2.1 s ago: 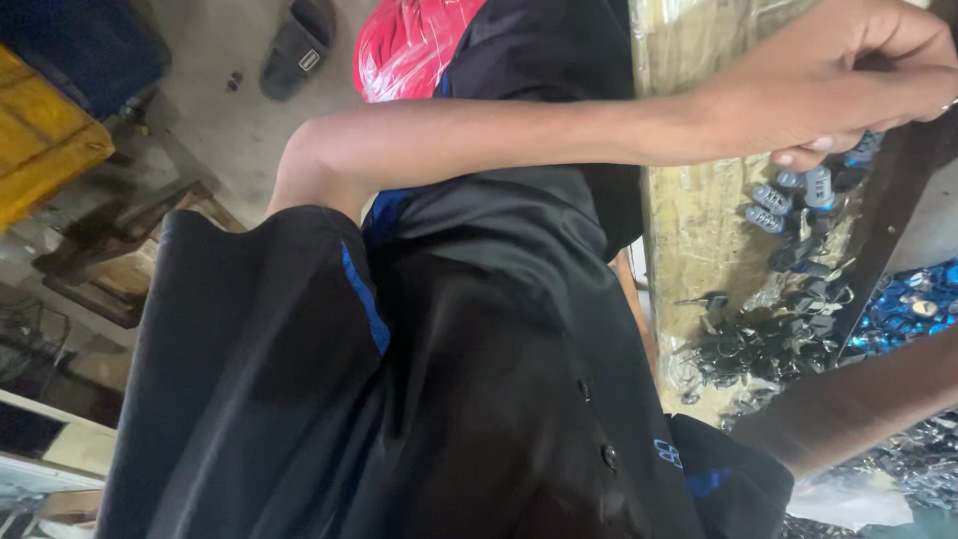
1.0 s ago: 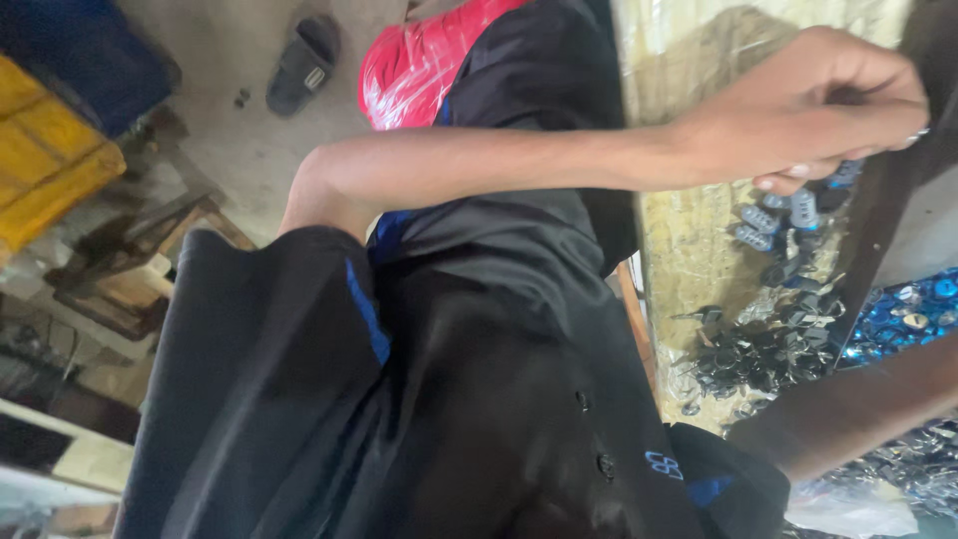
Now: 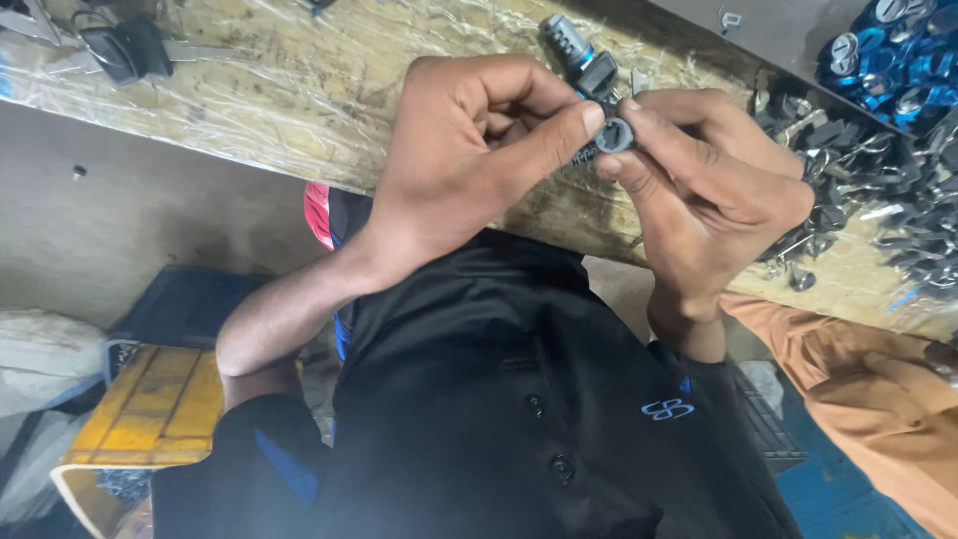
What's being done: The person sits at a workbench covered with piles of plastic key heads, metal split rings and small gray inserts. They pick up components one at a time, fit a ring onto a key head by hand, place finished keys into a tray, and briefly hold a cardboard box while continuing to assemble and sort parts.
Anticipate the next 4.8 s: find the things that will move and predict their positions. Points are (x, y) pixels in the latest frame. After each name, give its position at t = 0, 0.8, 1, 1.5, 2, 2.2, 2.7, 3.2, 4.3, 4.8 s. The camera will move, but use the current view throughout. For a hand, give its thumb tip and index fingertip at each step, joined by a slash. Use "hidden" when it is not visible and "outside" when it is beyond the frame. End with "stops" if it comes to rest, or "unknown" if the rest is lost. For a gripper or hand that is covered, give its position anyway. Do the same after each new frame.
gray lock cylinder: (612, 135) (594, 169) (540, 171) (486, 137) (484, 114) (506, 151) (519, 276) (486, 173) (531, 217) (551, 234)
blue lock cap: hidden hidden hidden hidden hidden hidden (535, 262) (492, 174) (536, 211) (570, 240)
bunch of keys with gray and blue lock cylinders: (590, 78) (590, 78) (590, 78) (590, 78) (590, 78) (590, 78) (590, 78) (601, 110) (635, 209) (606, 227)
left hand: (588, 116)/(585, 129) (604, 179)/(597, 151) (537, 159)/(541, 133) (485, 133)/(481, 103) (479, 113)/(473, 84) (497, 153)/(503, 136) (524, 261)/(531, 234) (505, 184)/(503, 166) (520, 225)/(534, 215) (521, 219)/(543, 183)
right hand: (607, 157)/(641, 123) (584, 167)/(611, 139) (552, 182)/(591, 138) outside outside (701, 82)/(699, 68) (528, 280)/(558, 250) (577, 185)/(597, 149) (577, 238)/(592, 228) (608, 233)/(601, 219)

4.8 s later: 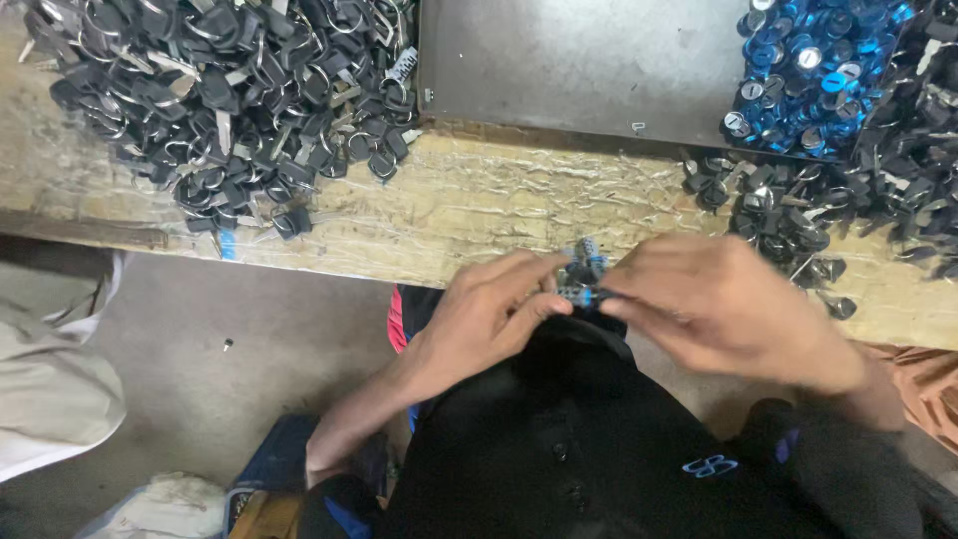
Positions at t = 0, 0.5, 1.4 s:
left hand: (547, 293)/(557, 262) (441, 230)/(465, 243) (433, 204)/(451, 223)
right hand: (607, 281)/(600, 273) outside (634, 278)/(635, 238)

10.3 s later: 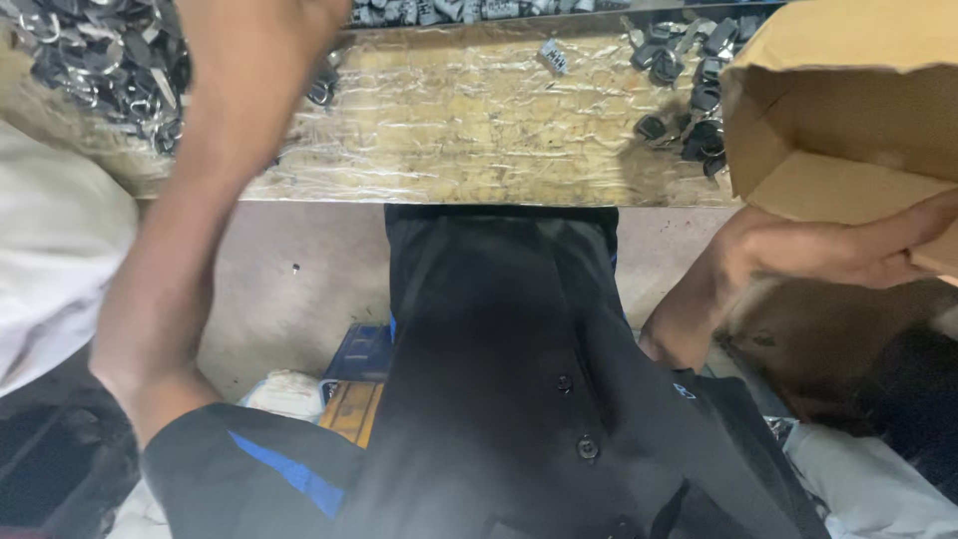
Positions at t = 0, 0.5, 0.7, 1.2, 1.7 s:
open cardboard box: (853, 127) (849, 130) (580, 137) (290, 162) (268, 142)
right hand: (907, 223)/outside (764, 189)/(920, 167) (628, 160)/(662, 129) (565, 67)/(584, 48) outside

